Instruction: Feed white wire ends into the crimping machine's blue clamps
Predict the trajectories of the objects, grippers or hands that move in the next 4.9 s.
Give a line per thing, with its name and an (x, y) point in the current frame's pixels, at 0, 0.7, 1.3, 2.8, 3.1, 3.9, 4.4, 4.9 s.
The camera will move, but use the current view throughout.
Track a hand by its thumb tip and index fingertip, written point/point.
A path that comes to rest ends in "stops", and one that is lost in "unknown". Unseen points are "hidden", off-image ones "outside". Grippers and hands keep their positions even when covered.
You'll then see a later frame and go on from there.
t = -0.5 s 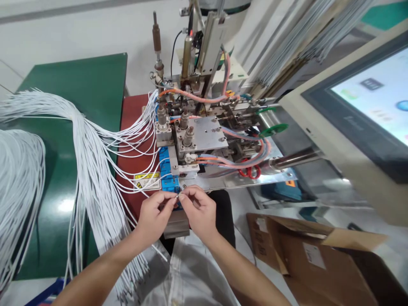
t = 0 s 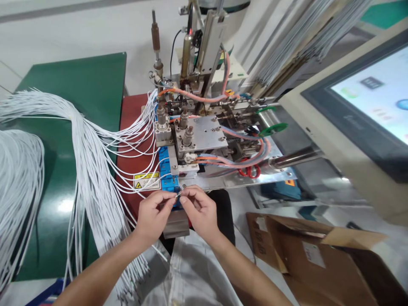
white wire: (176, 196) (176, 196) (174, 199) (176, 204) (172, 193) (176, 198) (174, 195) (173, 192)
left hand: (173, 199)/(177, 197) (174, 197)/(178, 198) (173, 199)/(175, 208) (174, 204)/(178, 209) (170, 198)/(172, 198) (172, 199)/(176, 201) (171, 198)/(175, 199) (172, 196)/(174, 194)

